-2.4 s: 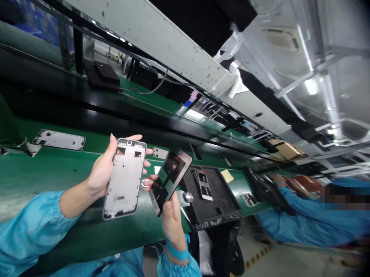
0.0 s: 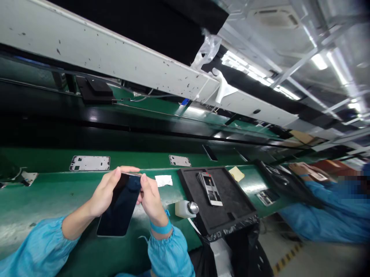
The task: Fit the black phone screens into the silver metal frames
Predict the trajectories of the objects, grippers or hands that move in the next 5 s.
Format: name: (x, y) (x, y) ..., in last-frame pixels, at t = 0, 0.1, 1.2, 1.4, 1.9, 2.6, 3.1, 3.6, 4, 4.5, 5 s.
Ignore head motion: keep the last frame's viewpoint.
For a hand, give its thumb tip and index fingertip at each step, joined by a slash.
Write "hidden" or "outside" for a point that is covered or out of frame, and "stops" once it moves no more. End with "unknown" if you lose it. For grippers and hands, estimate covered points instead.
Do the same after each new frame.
silver metal phone frame: (119, 205) (120, 210) (104, 184) (103, 178) (169, 153) (178, 153) stops
black phone screen: (119, 205) (120, 210) (105, 184) (104, 178) (169, 153) (178, 153) stops
silver metal phone frame: (180, 161) (180, 161) (180, 161) (180, 161) (180, 161) (180, 161) (217, 151) (138, 223) (62, 216) (120, 187) (105, 185)
black phone screen: (211, 189) (211, 189) (211, 189) (211, 189) (218, 185) (212, 186) (218, 185) (171, 171) (129, 158) (140, 169) (126, 149)
left hand: (124, 167)/(139, 174) (124, 169)/(140, 174) (98, 150)/(100, 146) (78, 151)/(96, 149) (165, 126)/(166, 128) (204, 157)/(200, 153) (196, 136)/(178, 121) (128, 166)/(153, 166) (112, 178)/(132, 161) (130, 197)/(142, 172) (119, 161)/(130, 152)
right hand: (144, 173)/(134, 193) (143, 176)/(132, 193) (109, 215)/(110, 234) (105, 216)/(100, 231) (226, 188)/(223, 186) (218, 191)/(223, 194) (231, 190)/(229, 194) (192, 184)/(186, 188) (130, 166)/(133, 148) (143, 165)/(147, 167) (150, 188)/(152, 195)

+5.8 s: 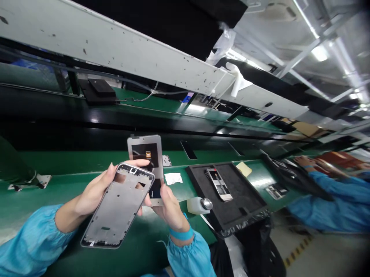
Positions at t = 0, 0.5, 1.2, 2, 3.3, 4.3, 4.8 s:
silver metal phone frame: (119, 205) (110, 203) (110, 164) (119, 167) (127, 205) (158, 158) (175, 150)
black phone screen: (147, 164) (178, 187) (132, 179) (122, 165) (126, 203) (165, 159) (177, 150)
black phone screen: (219, 185) (219, 185) (219, 185) (219, 185) (219, 185) (219, 185) (225, 179)
left hand: (118, 162)/(147, 163) (82, 151)/(126, 147) (85, 137)/(97, 128) (116, 149)/(116, 139) (127, 170)/(144, 172) (124, 127)/(140, 127) (169, 130)/(165, 131)
right hand: (162, 184)/(139, 196) (179, 220)/(158, 184) (146, 211)/(140, 180) (126, 202)/(131, 163) (138, 171)/(141, 192) (151, 189)/(147, 201) (238, 181)/(234, 184)

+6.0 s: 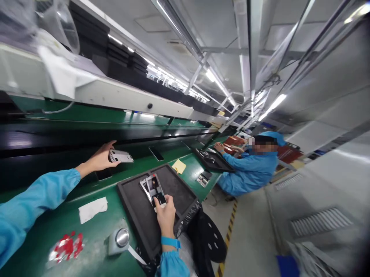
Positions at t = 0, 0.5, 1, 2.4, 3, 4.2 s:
silver metal phone frame: (120, 157) (9, 246) (21, 256) outside (17, 250) (11, 219)
black phone screen: (156, 190) (116, 197) outside outside (19, 222) outside

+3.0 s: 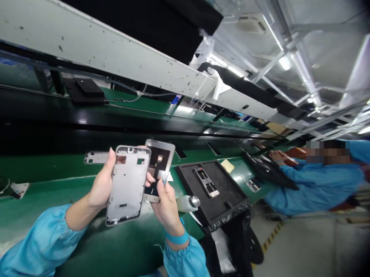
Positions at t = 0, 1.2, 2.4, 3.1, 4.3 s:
silver metal phone frame: (128, 185) (116, 165) (130, 175) (134, 195) (113, 176)
black phone screen: (158, 167) (140, 184) (135, 175) (135, 195) (116, 176)
left hand: (113, 143)/(148, 158) (93, 143)/(114, 130) (132, 162)/(130, 146) (128, 155)/(151, 165) (116, 144)/(119, 135)
right hand: (161, 179)/(150, 181) (140, 215)/(140, 180) (133, 206)/(137, 164) (162, 174)/(144, 173) (130, 206)/(117, 219)

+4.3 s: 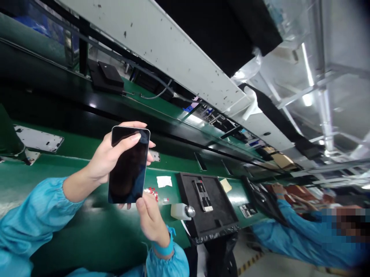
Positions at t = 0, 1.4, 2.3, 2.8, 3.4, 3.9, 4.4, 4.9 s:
silver metal phone frame: (128, 165) (142, 177) (148, 150) (149, 143) (158, 147) (169, 150) stops
black phone screen: (128, 165) (139, 177) (145, 149) (147, 143) (155, 146) (164, 149) stops
silver metal phone frame: (154, 156) (154, 156) (154, 156) (154, 156) (167, 149) (164, 163) (158, 191) (124, 169)
black phone screen: (203, 195) (203, 195) (210, 186) (202, 185) (204, 186) (209, 189) (225, 193) (165, 150)
left hand: (146, 135)/(146, 127) (154, 139)/(158, 152) unknown
right hand: (140, 197)/(122, 206) (166, 183)/(143, 185) (218, 189)/(223, 185) (203, 190)/(209, 190) (210, 189)/(214, 192) (214, 193)/(214, 196) (227, 191)/(233, 204) (177, 150)/(169, 163)

